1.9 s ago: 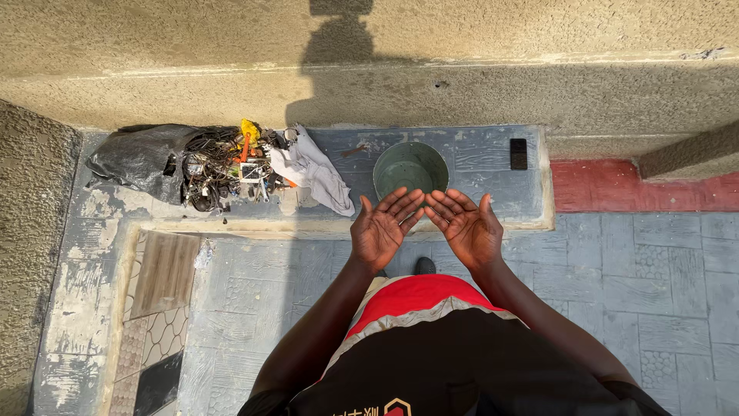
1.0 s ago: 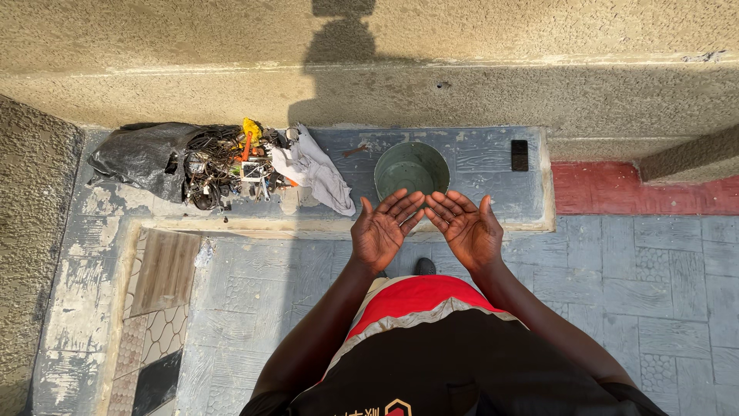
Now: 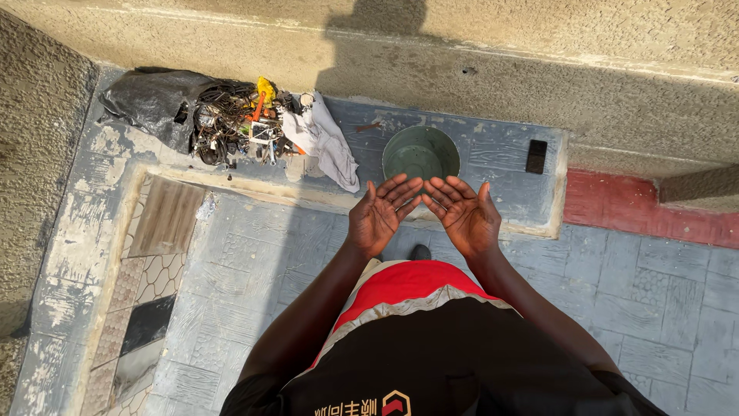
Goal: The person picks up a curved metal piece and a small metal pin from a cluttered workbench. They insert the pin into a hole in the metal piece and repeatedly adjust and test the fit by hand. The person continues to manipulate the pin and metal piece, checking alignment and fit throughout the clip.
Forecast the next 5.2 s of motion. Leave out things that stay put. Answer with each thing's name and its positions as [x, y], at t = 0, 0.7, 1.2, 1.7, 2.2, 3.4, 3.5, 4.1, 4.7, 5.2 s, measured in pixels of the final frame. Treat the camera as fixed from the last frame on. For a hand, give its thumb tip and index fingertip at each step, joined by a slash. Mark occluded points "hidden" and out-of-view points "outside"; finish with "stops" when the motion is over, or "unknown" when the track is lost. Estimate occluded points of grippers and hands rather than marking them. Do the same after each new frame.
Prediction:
white cloth rag: [324, 142] [324, 142] [324, 142] [324, 142] [330, 185] [367, 287] [370, 288] [400, 269] [414, 251] [393, 279]
curved metal clamp half: hidden hidden hidden hidden hidden [264, 172] [258, 176] [248, 210] [343, 237] [344, 255]
curved metal clamp half: hidden hidden hidden hidden hidden [267, 170] [261, 175] [256, 198] [349, 257] [354, 277]
small brass bolt: hidden hidden hidden hidden hidden hidden hidden [240, 181] [286, 208] [331, 234]
left hand: [367, 181]/[404, 175] [276, 360]/[292, 344] [292, 271]/[295, 271] [275, 274]/[279, 277] [268, 240]/[272, 244] [269, 177]/[269, 179] [255, 170]/[258, 174] [238, 197]/[249, 198] [335, 240]/[345, 238] [354, 261]/[354, 242]
right hand: [489, 183]/[451, 179] [363, 231]/[358, 229] [319, 246]/[321, 238] [283, 193]/[281, 183] [300, 180]/[304, 174] [345, 284]/[347, 274] [348, 287]/[348, 276] [383, 264]/[376, 252] [366, 240]/[370, 233] [364, 255]/[366, 254]

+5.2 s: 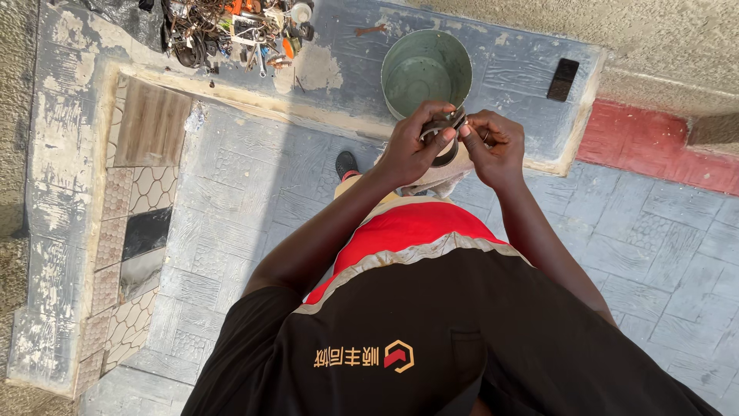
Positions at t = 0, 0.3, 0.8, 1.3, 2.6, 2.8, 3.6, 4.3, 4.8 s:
white cloth rag: [439, 176] [454, 164] [458, 164] [438, 174] [435, 168] [438, 165] [439, 164] [472, 139] [462, 142]
curved metal clamp half: [439, 124] [432, 124] [437, 123] [433, 122] [423, 118] [418, 121] [422, 117] [463, 85] [452, 88]
curved metal clamp half: [448, 150] [444, 151] [448, 150] [445, 148] [436, 144] [433, 145] [437, 142] [473, 115] [468, 113]
small brass bolt: [419, 99] [460, 121] [467, 127] [461, 122] [453, 118] [445, 117] [451, 110] [495, 84] [483, 81]
left hand: [452, 130]/[452, 108] [442, 128]/[447, 109] [451, 127]/[452, 108] [448, 126]/[447, 109] [434, 124]/[435, 103] [432, 125]/[432, 102] [434, 120]/[436, 100] [476, 87]/[482, 65] [467, 84]/[468, 66]
right hand: [461, 125]/[462, 125] [464, 128]/[462, 125] [473, 123]/[468, 125] [465, 121]/[463, 121] [460, 114]/[454, 119] [447, 117]/[449, 114] [456, 110]/[450, 120] [494, 89]/[499, 86] [480, 84]/[487, 81]

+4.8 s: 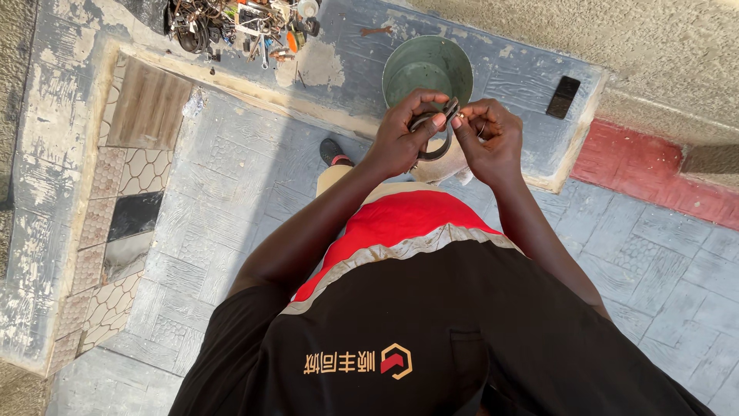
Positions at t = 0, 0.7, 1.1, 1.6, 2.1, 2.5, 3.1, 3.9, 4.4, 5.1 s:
white cloth rag: [442, 168] [440, 149] [425, 140] [418, 134] [413, 147] [418, 151] [417, 111] [414, 158] [415, 169] [434, 159]
curved metal clamp half: [430, 118] [425, 105] [411, 91] [400, 95] [390, 95] [408, 88] [382, 111] [384, 89] [431, 112] [470, 96]
curved metal clamp half: [443, 143] [441, 130] [431, 112] [419, 116] [408, 84] [423, 96] [404, 153] [401, 110] [424, 142] [459, 124]
small brass bolt: [460, 114] [454, 100] [440, 79] [426, 86] hidden hidden hidden hidden hidden hidden
left hand: [444, 116]/[446, 98] [438, 106]/[437, 86] [424, 91]/[421, 70] [408, 89]/[409, 73] [383, 65]/[385, 49] [421, 89]/[413, 58] [375, 77]/[381, 82] [368, 72]/[385, 83] [432, 104]/[433, 84] [440, 135]/[439, 119]
right hand: [456, 117]/[464, 115] [452, 102]/[459, 96] [440, 78]/[438, 80] [427, 93]/[433, 86] [427, 108]/[425, 123] [430, 109]/[431, 99] [406, 154]/[400, 144] [425, 130]/[422, 140] [437, 114]/[425, 123] [467, 110]/[464, 105]

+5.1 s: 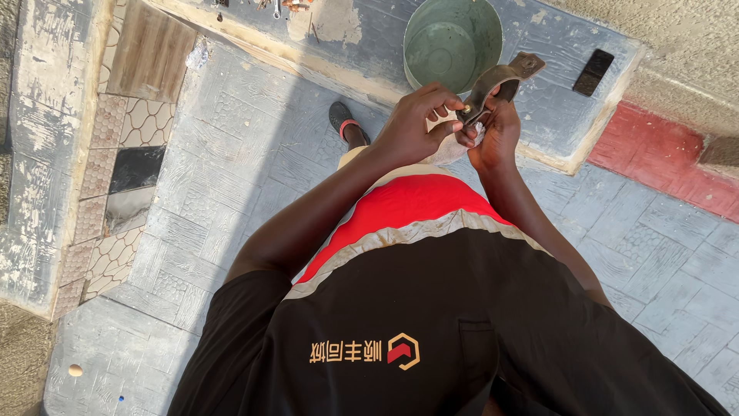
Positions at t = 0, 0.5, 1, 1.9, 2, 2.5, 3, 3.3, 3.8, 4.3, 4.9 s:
white cloth rag: [448, 148] [451, 152] [453, 150] [452, 151] [451, 152] [438, 150] [430, 143] [428, 142] [422, 142] stops
curved metal clamp half: [497, 83] [497, 85] [497, 84] [496, 83] [494, 83] [489, 89] [477, 71] [471, 67] [458, 61] stops
curved metal clamp half: [480, 113] [469, 120] [468, 120] [470, 120] [469, 121] [457, 118] [447, 110] [446, 110] [435, 105] stops
left hand: [460, 125]/[461, 107] [458, 117]/[451, 113] [461, 116]/[451, 114] [456, 118]/[459, 110] [457, 117]/[460, 110] [457, 104]/[437, 117] [442, 96]/[426, 105] [441, 97]/[430, 101] [432, 90]/[420, 98] [424, 96]/[415, 98] [432, 93]/[417, 104]
right hand: [491, 98]/[488, 93] [482, 98]/[490, 92] [485, 95]/[489, 91] [488, 92]/[482, 93] [489, 88]/[482, 94] [475, 95]/[480, 97] [463, 84]/[463, 84] [461, 81]/[457, 79] [448, 76]/[446, 76] [449, 69]/[447, 69] [449, 76]/[447, 76]

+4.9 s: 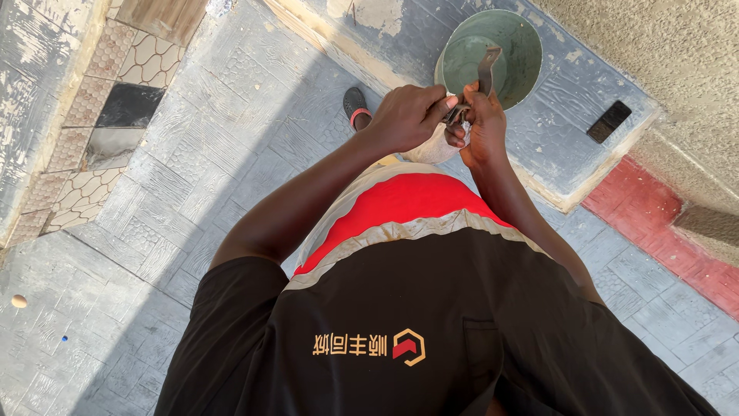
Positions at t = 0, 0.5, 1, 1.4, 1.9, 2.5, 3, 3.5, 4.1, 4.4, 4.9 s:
white cloth rag: [434, 148] [435, 151] [437, 148] [443, 150] [456, 156] [456, 151] [452, 97] [447, 40] stops
curved metal clamp half: [484, 76] [489, 79] [493, 76] [502, 80] [532, 87] [520, 72] [436, 53] [430, 86] [501, 115] [507, 141] [511, 155]
curved metal clamp half: [453, 114] [456, 117] [460, 114] [467, 118] [487, 125] [479, 116] [419, 105] [421, 98] [493, 116] [497, 139] [492, 153]
left hand: [454, 103]/[435, 110] [461, 100]/[437, 114] [459, 102]/[440, 109] [473, 101]/[449, 114] [499, 100]/[486, 110] [483, 85]/[480, 108] [417, 74]/[415, 102] [419, 63]/[417, 92] [503, 91]/[491, 110] [529, 112]/[524, 108] [551, 108]/[524, 121]
right hand: [472, 90]/[470, 91] [477, 91]/[476, 92] [480, 89]/[478, 88] [489, 91]/[485, 92] [517, 99]/[513, 98] [524, 75]/[502, 84] unknown

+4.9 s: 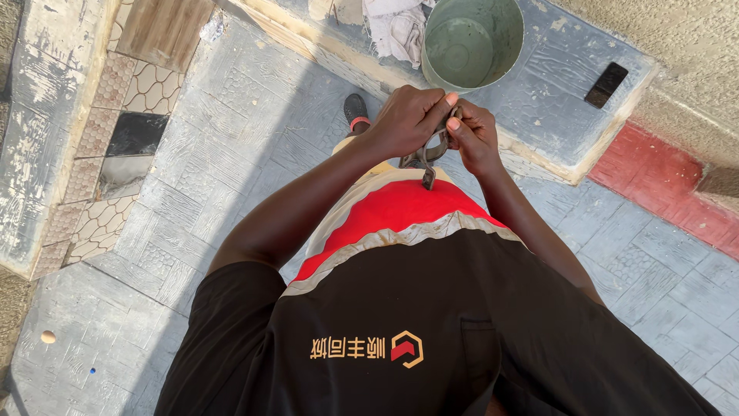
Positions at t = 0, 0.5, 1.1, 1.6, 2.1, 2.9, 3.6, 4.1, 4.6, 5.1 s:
curved metal clamp half: [434, 150] [418, 162] [391, 180] [427, 170] [473, 156] [453, 159] [393, 119] [407, 84] [400, 82] [402, 90]
curved metal clamp half: [416, 150] [402, 159] [377, 179] [412, 167] [460, 154] [440, 154] [369, 118] [334, 102] [361, 93] [372, 91]
left hand: [457, 99]/[439, 114] [433, 116]/[421, 123] [405, 138]/[395, 147] [443, 131]/[437, 133] [495, 115]/[486, 119] [482, 116]/[463, 125] [381, 73]/[392, 98] [323, 70]/[352, 89] [366, 68]/[368, 85] [369, 67]/[373, 73]
right hand: [455, 119]/[449, 125] [431, 131]/[430, 138] [405, 152]/[404, 162] [445, 145]/[441, 156] [488, 131]/[483, 143] [474, 136]/[468, 146] [398, 91]/[398, 108] [421, 49]/[415, 81] [389, 84]/[397, 75] [398, 80]/[401, 71]

